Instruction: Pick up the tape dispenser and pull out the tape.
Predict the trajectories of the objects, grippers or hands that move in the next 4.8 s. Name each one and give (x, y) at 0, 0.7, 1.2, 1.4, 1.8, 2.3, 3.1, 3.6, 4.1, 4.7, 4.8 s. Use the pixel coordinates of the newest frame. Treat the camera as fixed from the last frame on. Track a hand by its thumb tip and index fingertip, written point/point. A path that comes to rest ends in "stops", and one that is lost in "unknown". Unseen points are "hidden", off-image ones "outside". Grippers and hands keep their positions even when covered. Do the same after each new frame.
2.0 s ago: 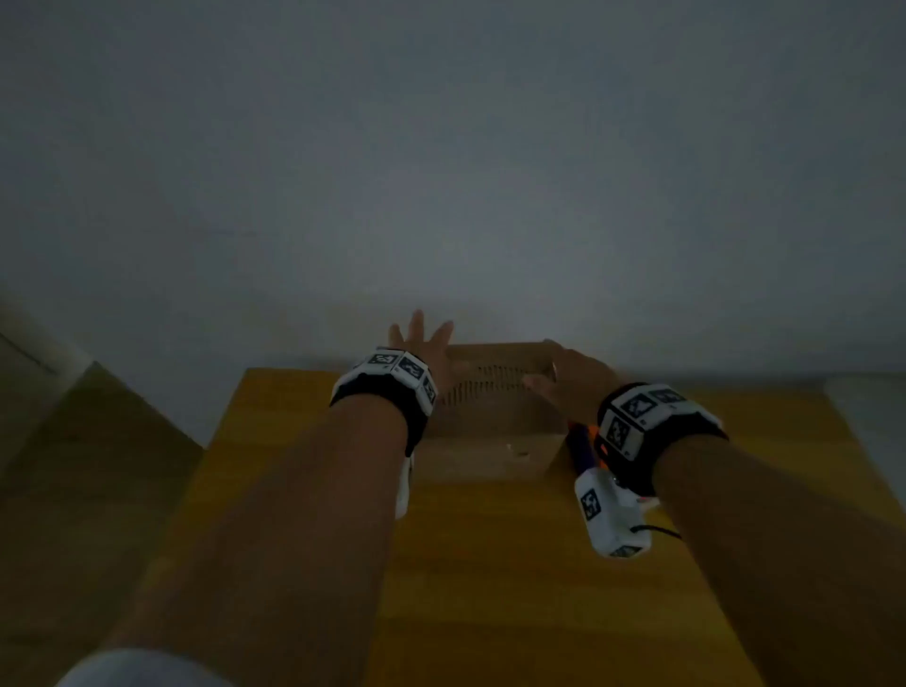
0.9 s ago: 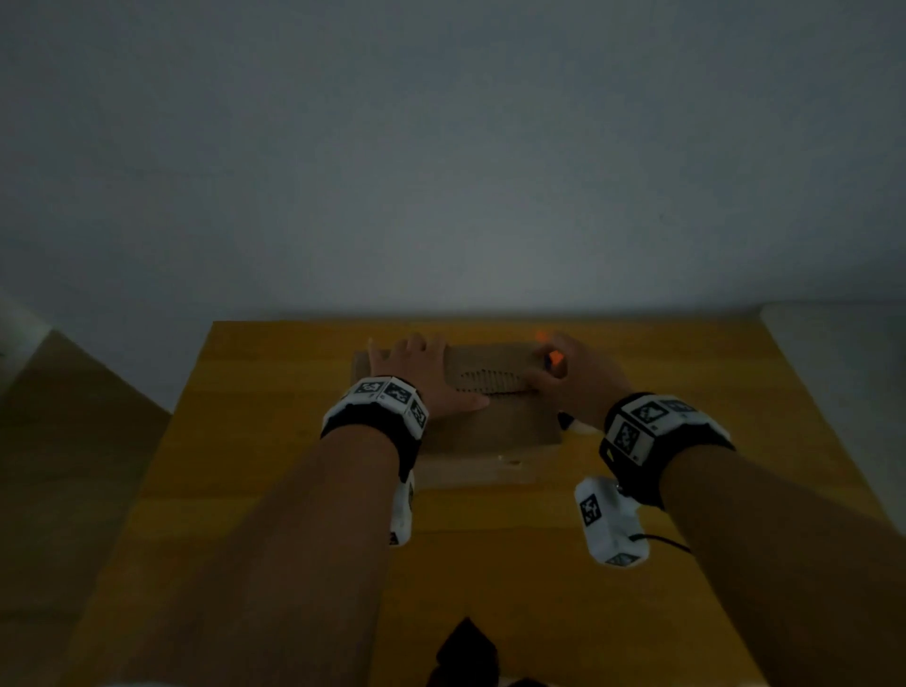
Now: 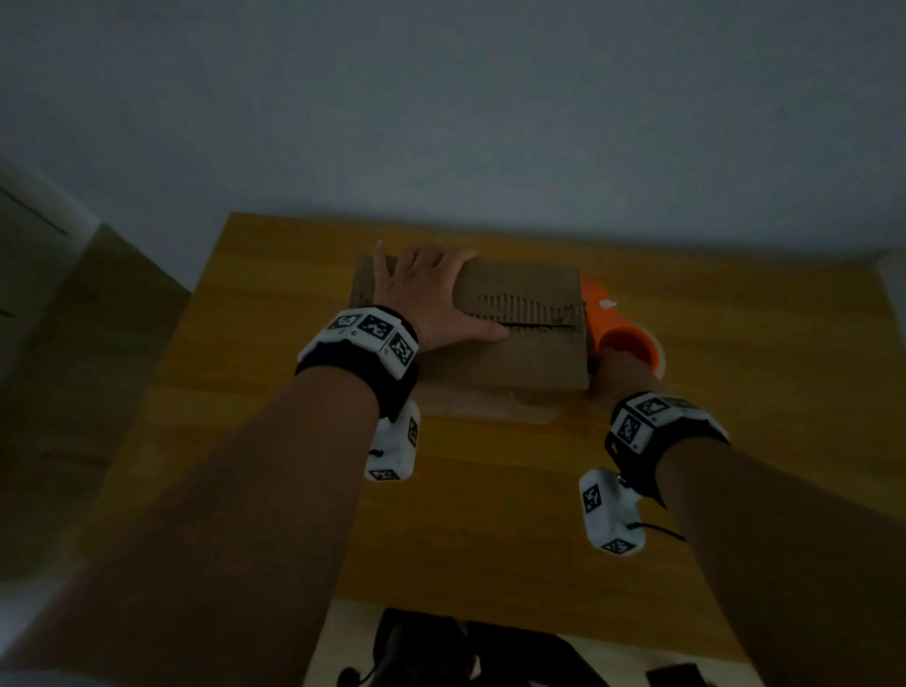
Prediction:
purple and orange tape dispenser: (617, 334) (691, 230) (572, 140) (531, 132) (506, 134) (477, 160) (407, 133) (366, 158) (361, 135) (345, 140) (353, 133)
left hand: (507, 327)/(476, 255) (504, 258)/(473, 221) (455, 111)/(489, 140) (444, 117)/(470, 134) (434, 152)/(440, 151) (415, 169)/(430, 167) (365, 165)/(379, 154) (336, 165)/(328, 155) (320, 147)/(311, 145) (313, 163)/(307, 179) (320, 171)/(304, 183)
right hand: (593, 382)/(595, 379) (677, 234)/(701, 276) (582, 146)/(594, 177) (544, 125)/(562, 171) (522, 128)/(545, 170) (495, 158)/(520, 198) (447, 134)/(486, 171) (419, 151)/(463, 190) (411, 141)/(457, 171) (423, 248)/(421, 132) (431, 225)/(429, 120)

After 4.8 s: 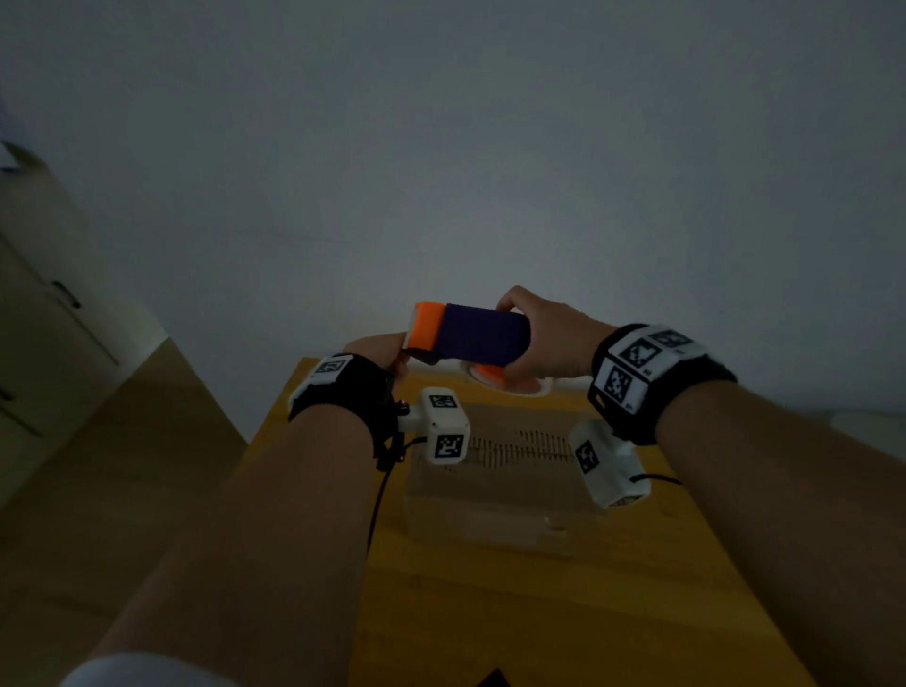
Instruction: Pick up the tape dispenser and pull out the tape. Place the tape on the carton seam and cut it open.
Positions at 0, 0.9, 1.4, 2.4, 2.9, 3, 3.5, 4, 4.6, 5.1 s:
purple and orange tape dispenser: (476, 339) (524, 393) (523, 418) (516, 424) (518, 425) (518, 427) (546, 436) (589, 443) (587, 439) (602, 431)
left hand: (408, 340)/(402, 349) (373, 395)/(368, 421) (382, 435)/(375, 457) (417, 428)/(412, 437) (435, 420)/(423, 430) (434, 419)/(423, 429) (442, 417)/(427, 424) (444, 418)/(436, 428) (447, 417)/(442, 419) (444, 421)/(443, 423)
right hand: (496, 383)/(493, 318) (560, 421)/(549, 387) (561, 441)/(547, 410) (547, 445)/(533, 412) (541, 442)/(500, 391) (542, 443)/(499, 392) (575, 456)/(524, 400) (613, 458)/(561, 411) (605, 452)/(562, 408) (629, 445)/(574, 400)

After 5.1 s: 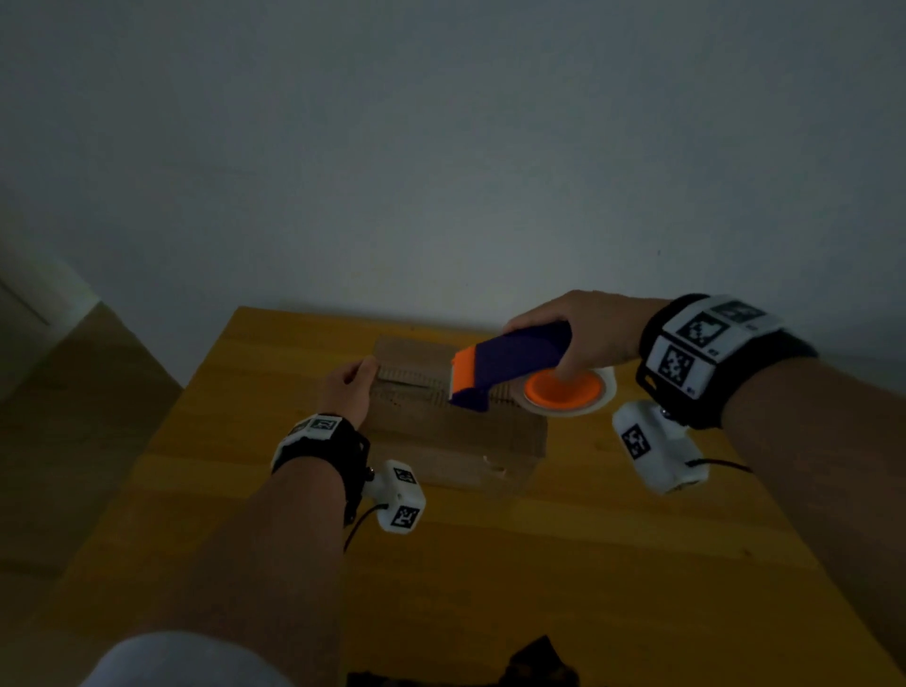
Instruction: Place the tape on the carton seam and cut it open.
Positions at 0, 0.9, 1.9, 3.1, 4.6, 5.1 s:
brown cardboard carton: (453, 422) (457, 412) (425, 401) (425, 404) (398, 383) (392, 385)
purple and orange tape dispenser: (524, 361) (516, 360) (476, 354) (490, 363) (506, 367) (494, 361)
left hand: (375, 360)/(378, 364) (376, 345)/(379, 350) (408, 344)/(411, 317) (426, 352)/(411, 318) (385, 337)/(381, 306) (420, 368)/(433, 319)
right hand: (549, 373)/(499, 333) (542, 383)/(506, 338) (492, 368)/(460, 323) (507, 386)/(474, 343) (522, 397)/(502, 360) (507, 392)/(491, 355)

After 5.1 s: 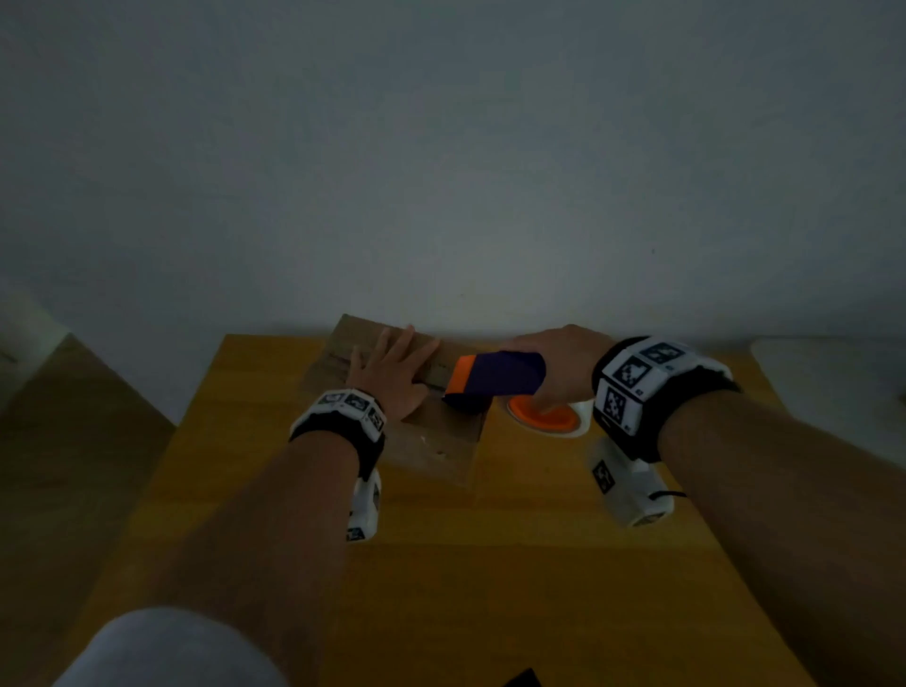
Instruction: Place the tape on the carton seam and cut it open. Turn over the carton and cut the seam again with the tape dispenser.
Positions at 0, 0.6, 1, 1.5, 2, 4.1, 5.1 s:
brown cardboard carton: (402, 411) (426, 414) (427, 414) (430, 405) (426, 416) (412, 398) (427, 412)
purple and orange tape dispenser: (507, 380) (520, 382) (534, 385) (591, 413) (588, 403) (564, 387) (568, 359)
left hand: (428, 389)/(436, 337) (421, 434)/(461, 344) (418, 422)/(461, 347) (422, 429)/(460, 347) (450, 388)/(411, 333) (507, 376)/(490, 350) (442, 398)/(419, 342)
right hand: (524, 411)/(503, 373) (540, 411)/(511, 364) (563, 416)/(528, 365) (622, 451)/(586, 399) (597, 429)/(598, 376) (581, 395)/(591, 375) (549, 359)/(587, 371)

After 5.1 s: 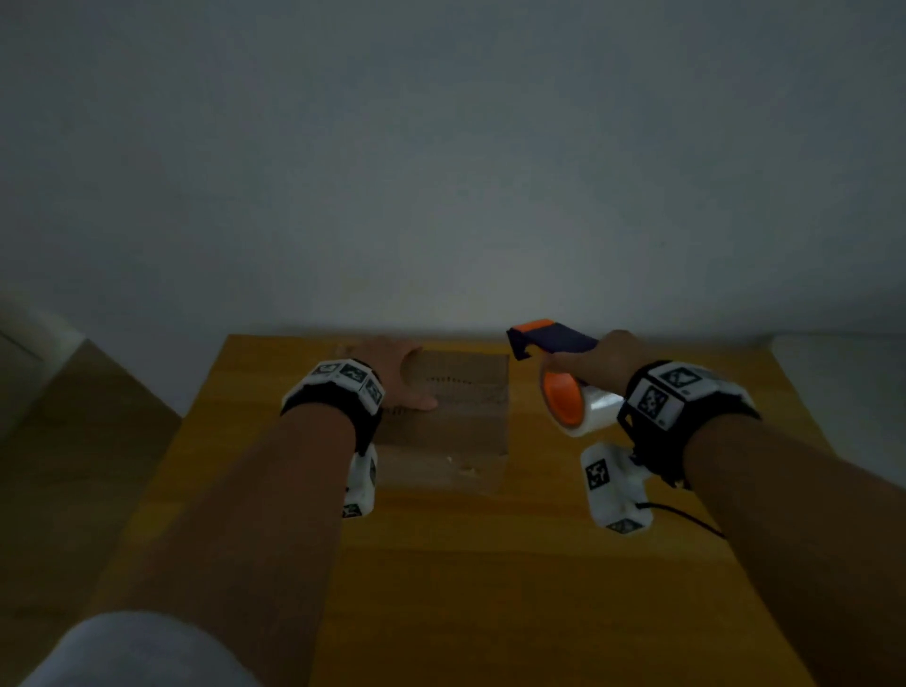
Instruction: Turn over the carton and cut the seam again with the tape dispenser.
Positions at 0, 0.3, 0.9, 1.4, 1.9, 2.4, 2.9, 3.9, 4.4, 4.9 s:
brown cardboard carton: (419, 416) (428, 443) (444, 455) (421, 471) (419, 480) stops
purple and orange tape dispenser: (566, 361) (566, 343) (578, 344) (546, 338) (514, 318) (494, 307) (483, 335) (518, 344) stops
left hand: (436, 401)/(415, 342) (426, 421)/(402, 376) (475, 375)/(453, 377) (434, 361)/(426, 366) (439, 284)/(455, 301) (427, 309)/(431, 310) (405, 336)/(396, 343) (370, 354)/(365, 369) (375, 355)/(365, 371) (371, 363)/(363, 361)
right hand: (547, 361)/(586, 374) (537, 352)/(588, 362) (549, 360)/(591, 368) (533, 368)/(564, 344) (545, 360)/(542, 319) (525, 348)/(522, 307) (524, 372)/(515, 330) (536, 363)/(553, 323) (546, 362)/(551, 324) (551, 368)/(549, 321)

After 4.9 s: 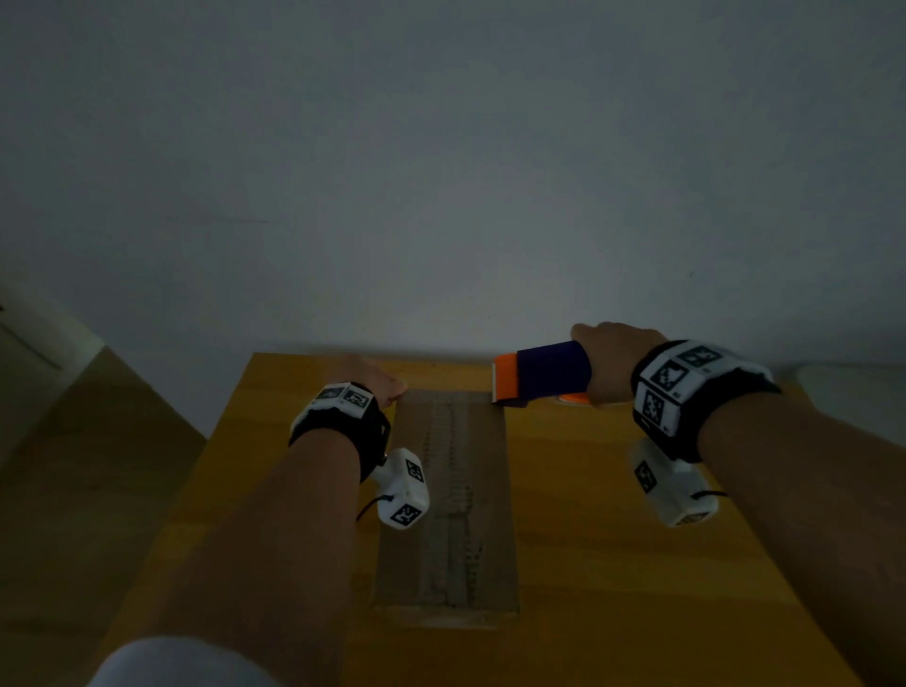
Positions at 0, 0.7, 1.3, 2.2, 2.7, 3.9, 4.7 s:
purple and orange tape dispenser: (548, 373) (548, 375) (568, 385) (570, 397) (571, 404) (542, 476) (525, 461)
left hand: (403, 388)/(397, 387) (446, 391)/(444, 386) (444, 391)/(438, 390) (450, 394)/(444, 393) (450, 396)/(444, 394) (450, 395)/(446, 392) (432, 391)/(428, 391)
right hand: (588, 399)/(584, 351) (592, 400)/(587, 353) (604, 406)/(599, 363) unknown

